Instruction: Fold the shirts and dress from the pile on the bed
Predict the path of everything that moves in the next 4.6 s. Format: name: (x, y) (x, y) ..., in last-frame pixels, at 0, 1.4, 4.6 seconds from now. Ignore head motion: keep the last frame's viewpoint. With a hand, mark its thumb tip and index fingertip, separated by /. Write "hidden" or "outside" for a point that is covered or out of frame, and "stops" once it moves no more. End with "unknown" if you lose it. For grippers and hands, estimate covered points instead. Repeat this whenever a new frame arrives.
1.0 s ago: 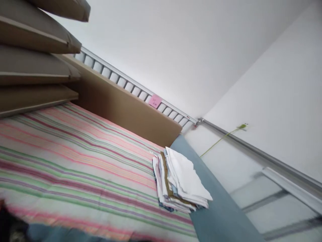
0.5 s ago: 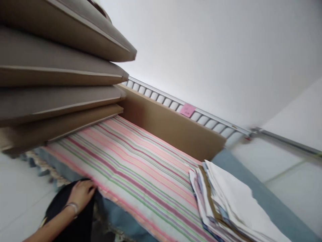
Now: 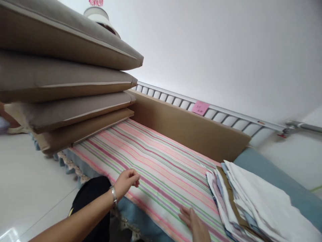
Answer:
white shirt with black trim: (269, 205) (269, 205) (198, 169)
left hand: (141, 174)/(138, 179) (152, 156)/(156, 170) (104, 181)/(103, 170)
right hand: (193, 203)/(182, 202) (228, 196)/(199, 201) (162, 175)/(163, 180)

